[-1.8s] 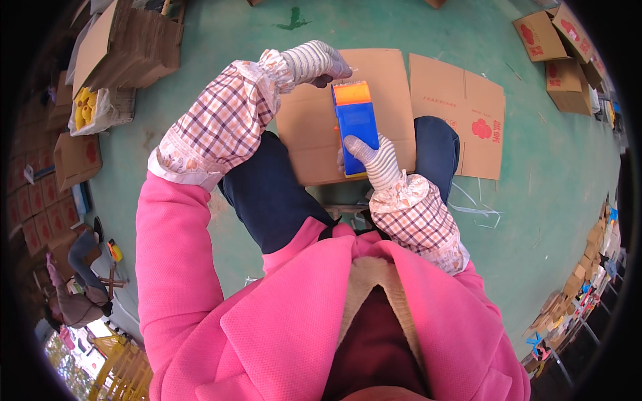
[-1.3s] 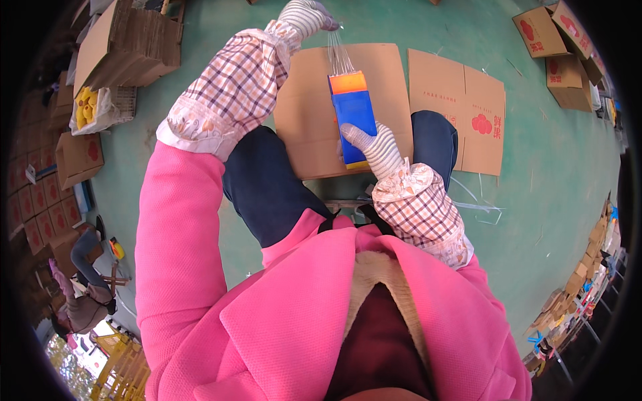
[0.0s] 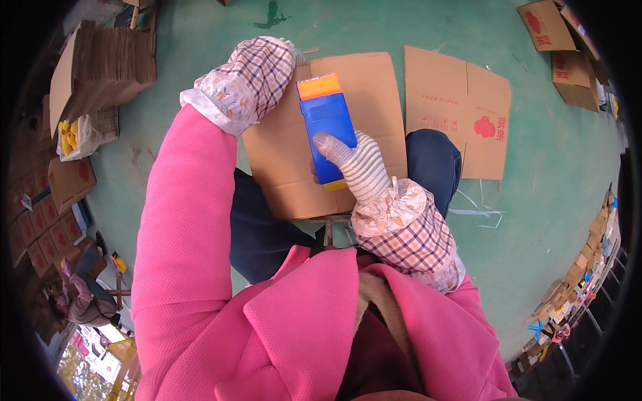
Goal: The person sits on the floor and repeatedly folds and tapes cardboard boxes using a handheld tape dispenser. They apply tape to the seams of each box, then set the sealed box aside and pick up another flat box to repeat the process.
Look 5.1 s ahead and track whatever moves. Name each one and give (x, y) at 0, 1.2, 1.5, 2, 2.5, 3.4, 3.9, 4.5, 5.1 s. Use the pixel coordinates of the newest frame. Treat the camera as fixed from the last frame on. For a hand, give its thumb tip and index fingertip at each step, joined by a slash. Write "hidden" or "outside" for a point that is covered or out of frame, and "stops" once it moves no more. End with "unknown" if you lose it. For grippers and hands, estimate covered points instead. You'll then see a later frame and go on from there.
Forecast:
blue and orange tape dispenser: (327, 128) (347, 216) (345, 213) (355, 173) (346, 169) (353, 174) (348, 169) (439, 135) (397, 92)
assembled cardboard box: (326, 137) (327, 138) (327, 140) (336, 110) (344, 111) (343, 124) (339, 133) stops
left hand: (303, 63)/(287, 62) (352, 127)/(358, 102) (317, 179)/(330, 139) (324, 150)/(337, 105) (359, 104)/(358, 73) (366, 111)/(364, 82) (364, 110)/(363, 84) (359, 102)/(361, 79) (345, 176)/(354, 161)
right hand: (316, 138)/(320, 140) (340, 223)/(339, 219) (340, 220)/(339, 216) (347, 177)/(345, 176) (341, 179)/(339, 173) (343, 158)/(347, 166) (341, 143)/(341, 151) (422, 131)/(431, 135) (373, 103)/(394, 92)

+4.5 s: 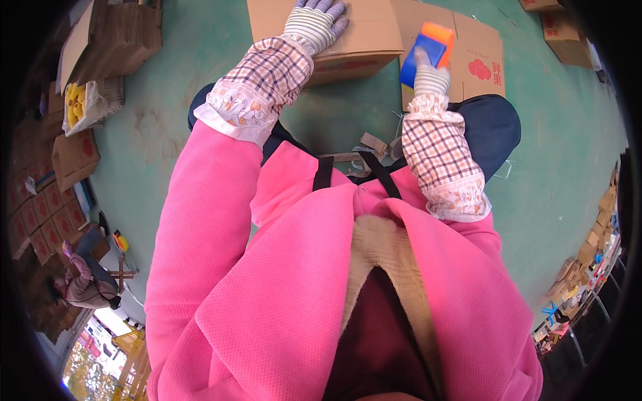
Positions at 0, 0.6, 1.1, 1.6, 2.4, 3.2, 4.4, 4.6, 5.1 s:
blue and orange tape dispenser: (426, 54) (376, 9) (376, 12) (471, 52) (491, 54) (503, 49) (518, 84) (522, 92) (513, 55)
assembled cardboard box: (326, 35) (317, 33) (312, 19) (385, 10) (337, 13) hidden hidden hidden hidden
flat cardboard box with red print: (453, 58) (453, 58) (453, 58) (453, 58) (453, 58) (453, 58) (447, 31) (455, 8) (424, 21)
left hand: (343, 22)/(343, 4) (337, 97)/(345, 83) (316, 70)/(312, 73) (309, 40)/(313, 52) (275, 42)/(276, 44) unknown
right hand: (408, 48)/(420, 59) (354, 17)/(375, 13) (358, 23)/(376, 21) (459, 56)/(473, 61) (485, 46)/(485, 60) (501, 44)/(493, 45) (532, 86)/(521, 79) (531, 86)/(521, 84) (499, 39)/(507, 49)

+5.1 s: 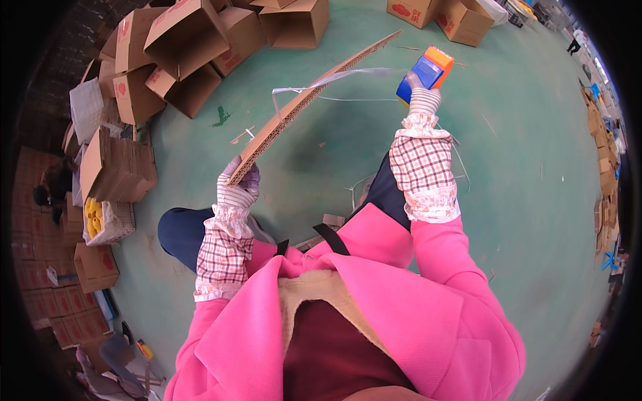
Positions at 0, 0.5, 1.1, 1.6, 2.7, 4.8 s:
blue and orange tape dispenser: (424, 75) (368, 66) (346, 67) (348, 63) hidden (441, 86)
flat cardboard box with red print: (306, 100) (274, 178) (275, 198) (292, 165) (313, 177) (340, 105)
white plastic strapping: (316, 84) (316, 84) (316, 84) (283, 133) (292, 225) (270, 147)
left hand: (237, 156)/(248, 157) (240, 198)/(250, 200) (215, 199)/(232, 196) (254, 138)/(257, 140) (237, 237)/(243, 255) (263, 157)/(271, 168)
right hand: (403, 69)/(418, 73) (355, 83)/(368, 63) (343, 96)/(356, 70) (341, 89)/(357, 64) (343, 86)/(356, 61) (418, 74)/(431, 83)

